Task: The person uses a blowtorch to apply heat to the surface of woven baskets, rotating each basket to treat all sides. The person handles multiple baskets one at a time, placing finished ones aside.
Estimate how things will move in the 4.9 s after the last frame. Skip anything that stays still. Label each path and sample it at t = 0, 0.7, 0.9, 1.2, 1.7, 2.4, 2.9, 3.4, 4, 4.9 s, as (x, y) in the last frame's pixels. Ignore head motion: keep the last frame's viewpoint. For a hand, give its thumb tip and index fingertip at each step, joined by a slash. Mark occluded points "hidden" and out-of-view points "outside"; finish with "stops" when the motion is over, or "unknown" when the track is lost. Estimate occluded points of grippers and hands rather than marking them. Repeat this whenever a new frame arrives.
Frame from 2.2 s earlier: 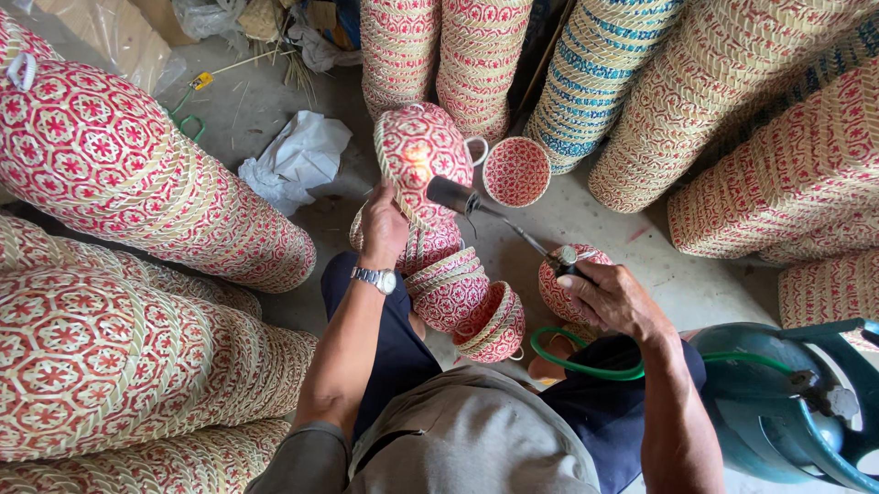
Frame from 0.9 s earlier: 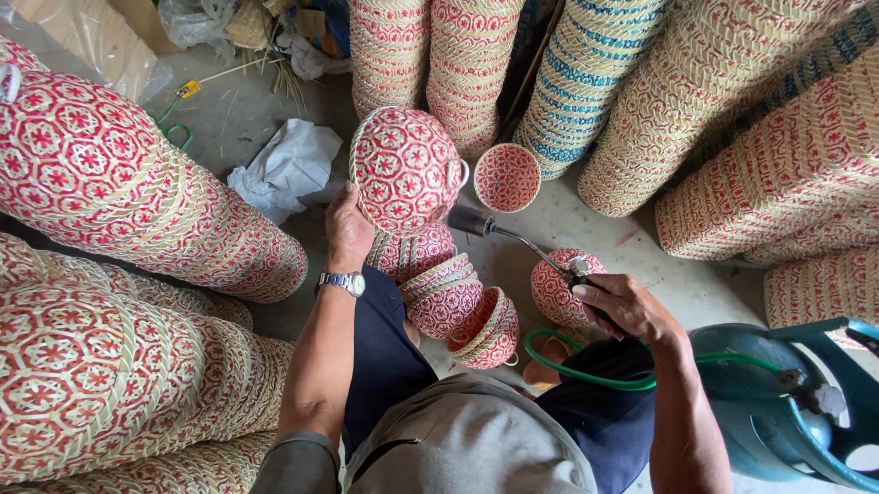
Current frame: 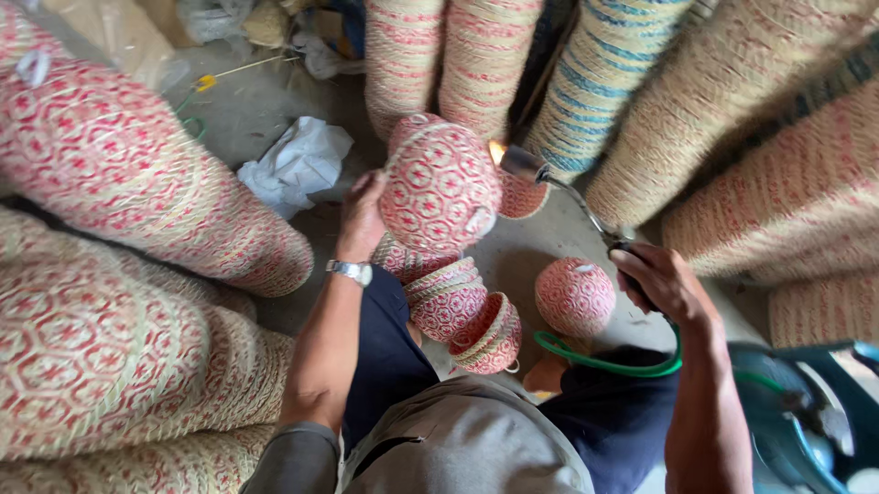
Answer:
gas blowtorch with green hose: (577, 199) (587, 219) (579, 220) (573, 226) (577, 221) (588, 229) (609, 232) (630, 239) (568, 199) (584, 235)
red patterned woven basket: (439, 188) (13, 84) outside (9, 134) (38, 136) (156, 110) stops
red patterned woven basket: (479, 327) (479, 327) (479, 327) (479, 327) (479, 327) (479, 327) (497, 309) (504, 320) (492, 242) (461, 208)
red patterned woven basket: (500, 344) (500, 344) (500, 344) (500, 344) (500, 344) (500, 344) (500, 344) (526, 333) (528, 246) (530, 265)
left hand: (379, 176)/(386, 173) outside outside outside (98, 113)/(6, 103) (378, 204)/(361, 184) (501, 346)/(491, 310) (508, 323)/(502, 326) (506, 267)/(512, 260) (436, 204)/(440, 208)
right hand: (621, 257)/(629, 288) (613, 280)/(608, 282) (606, 281)/(602, 285) (601, 289)/(596, 291) (608, 294)/(602, 300) (596, 302)/(596, 315) (603, 301)/(605, 312) (612, 311)/(615, 320) (525, 266)/(556, 267) (587, 295)/(591, 314)

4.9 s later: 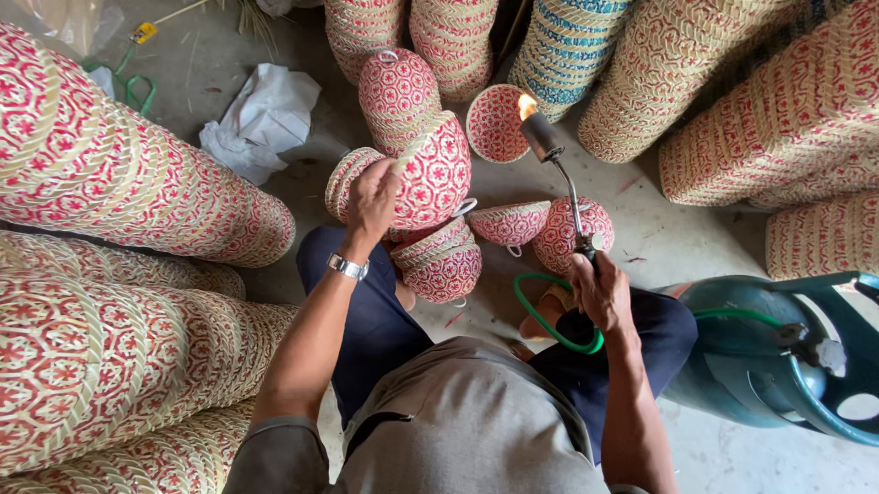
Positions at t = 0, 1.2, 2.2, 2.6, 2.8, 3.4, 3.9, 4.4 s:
gas blowtorch with green hose: (570, 189) (542, 200) (506, 223) (525, 209) (521, 202) (501, 210) (557, 191) (557, 149)
red patterned woven basket: (426, 172) (375, 130) (373, 116) (378, 118) (385, 117) (383, 128) (404, 132) (416, 149)
left hand: (398, 167)/(404, 170) (278, 123)/(303, 113) (292, 132)/(314, 119) (303, 113)/(317, 140) (320, 121)/(330, 143) (336, 135)/(346, 129) (343, 135)/(346, 130) (367, 161)/(378, 145)
right hand: (574, 258)/(578, 277) (576, 268)/(592, 282) (546, 282)/(566, 285) (557, 269)/(570, 281) (561, 264)/(576, 276) (540, 273)/(558, 274) (585, 242)/(593, 268) (605, 207)/(618, 234)

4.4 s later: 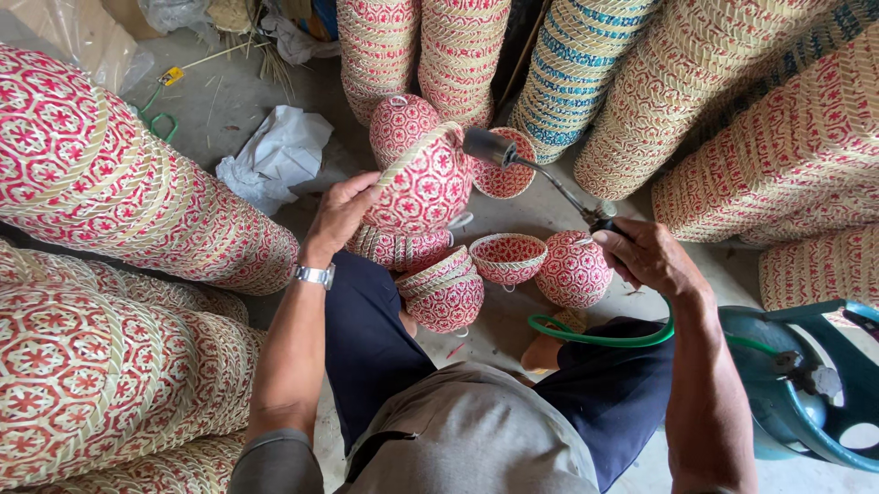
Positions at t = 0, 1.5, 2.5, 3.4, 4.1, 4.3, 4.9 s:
gas blowtorch with green hose: (552, 182) (546, 192) (576, 166) (487, 245) (464, 249) (498, 242) (528, 230)
red patterned woven basket: (423, 181) (395, 150) (498, 245) (453, 198) (428, 182) (401, 170) (412, 170)
left hand: (378, 190)/(389, 177) (399, 232)/(401, 224) (496, 260)/(481, 219) (418, 245)/(422, 230) (407, 245)/(385, 220) (394, 236)/(371, 216) (391, 225)/(374, 212)
right hand: (596, 234)/(610, 260) (576, 248)/(581, 254) (558, 241)/(574, 243) (514, 298)/(520, 295) (494, 296)/(504, 290) (512, 307)/(519, 296) (546, 288)/(551, 294)

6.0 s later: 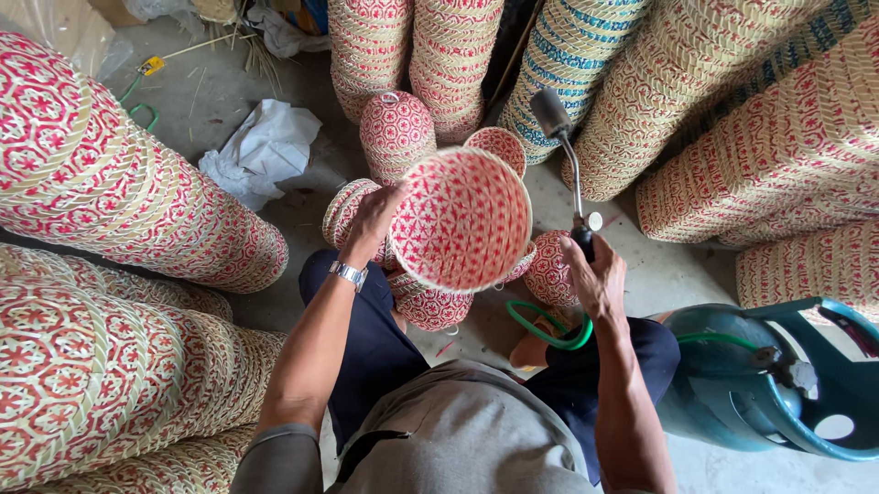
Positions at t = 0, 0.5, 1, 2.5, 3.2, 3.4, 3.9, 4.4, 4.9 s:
gas blowtorch with green hose: (574, 176) (544, 173) (567, 202) (491, 244) (457, 229) (496, 242) (537, 194) (548, 183) (560, 215)
red patterned woven basket: (460, 220) (474, 250) (449, 210) (414, 192) (434, 208) (422, 205) (440, 224) (470, 249) (419, 198)
left hand: (397, 190)/(401, 201) (420, 229)/(398, 200) (403, 238)/(402, 218) (380, 234)/(362, 215) (390, 242)/(390, 226) (379, 242)/(374, 226) (383, 252)/(401, 242) (465, 305)/(444, 261) (366, 214)/(380, 210)
right hand: (564, 238)/(570, 249) (538, 243)/(556, 243) (570, 263)/(568, 277) (523, 288)/(531, 277) (492, 287)/(500, 274) (526, 289)/(535, 275) (537, 262)/(550, 268) (530, 245)/(546, 256) (591, 272)/(593, 298)

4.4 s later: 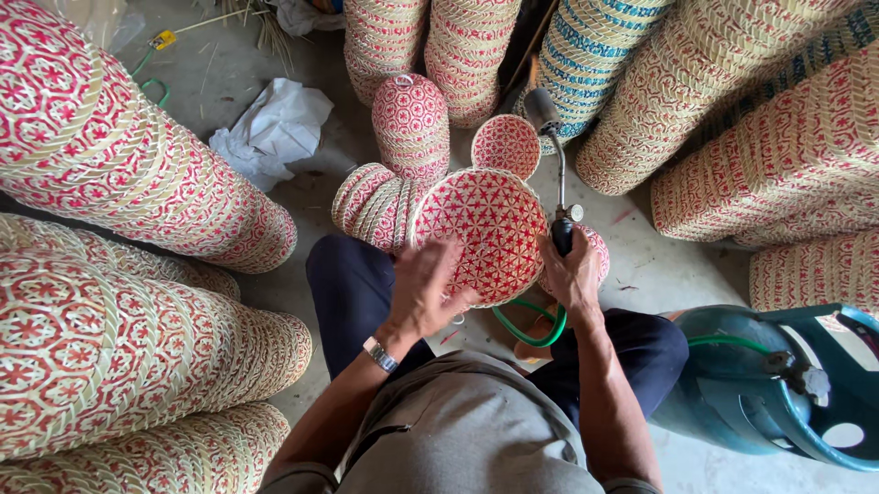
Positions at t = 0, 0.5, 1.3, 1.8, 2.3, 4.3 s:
gas blowtorch with green hose: (562, 172) (573, 205) (591, 192) (577, 210) (556, 216) (576, 218)
red patterned woven basket: (479, 236) (429, 182) (390, 143) (195, 20) outside hidden
left hand: (472, 293)/(452, 248) (374, 197)/(388, 193) (349, 178)/(355, 167) (136, 103)/(129, 71) outside unknown
right hand: (540, 235)/(556, 246) (602, 265)/(603, 291) (600, 262)/(595, 284) (590, 275)/(584, 289) (572, 277)/(568, 283) (579, 286)/(577, 303)

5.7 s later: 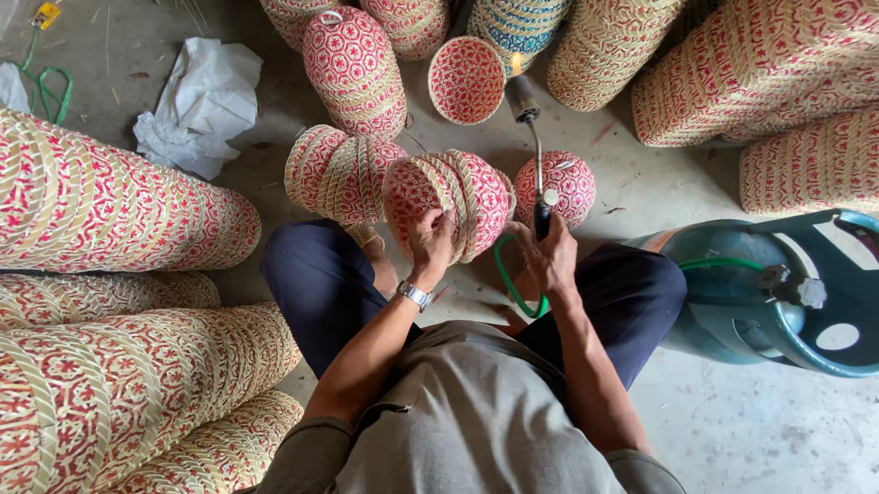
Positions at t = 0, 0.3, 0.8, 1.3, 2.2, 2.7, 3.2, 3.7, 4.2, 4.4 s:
gas blowtorch with green hose: (538, 158) (534, 136) (550, 158) (512, 194) (505, 191) (488, 218) (514, 194) (503, 164) (497, 202) (524, 185)
red patterned woven basket: (423, 206) (437, 209) (402, 140) (342, 126) (326, 128) (328, 115) (333, 126) (356, 141) (341, 110) (339, 115)
red patterned woven basket: (481, 200) (492, 195) (482, 234) stops
left hand: (452, 213)/(452, 218) (467, 213)/(469, 221) (386, 164)/(389, 170) (264, 118)/(277, 153) (227, 140)/(249, 122) (250, 145)/(269, 119) (222, 118)/(246, 111) (308, 120)/(310, 146) (276, 131)/(287, 111) (266, 128)/(278, 109)
right hand: (513, 225)/(537, 229) (490, 212)/(531, 202) (541, 226)/(556, 235) (544, 261)/(563, 271) (541, 264)/(560, 274) (530, 276)/(544, 286) (552, 253)/(564, 271) (549, 226)/(559, 230) (544, 252)/(556, 257) (560, 234)/(573, 253)

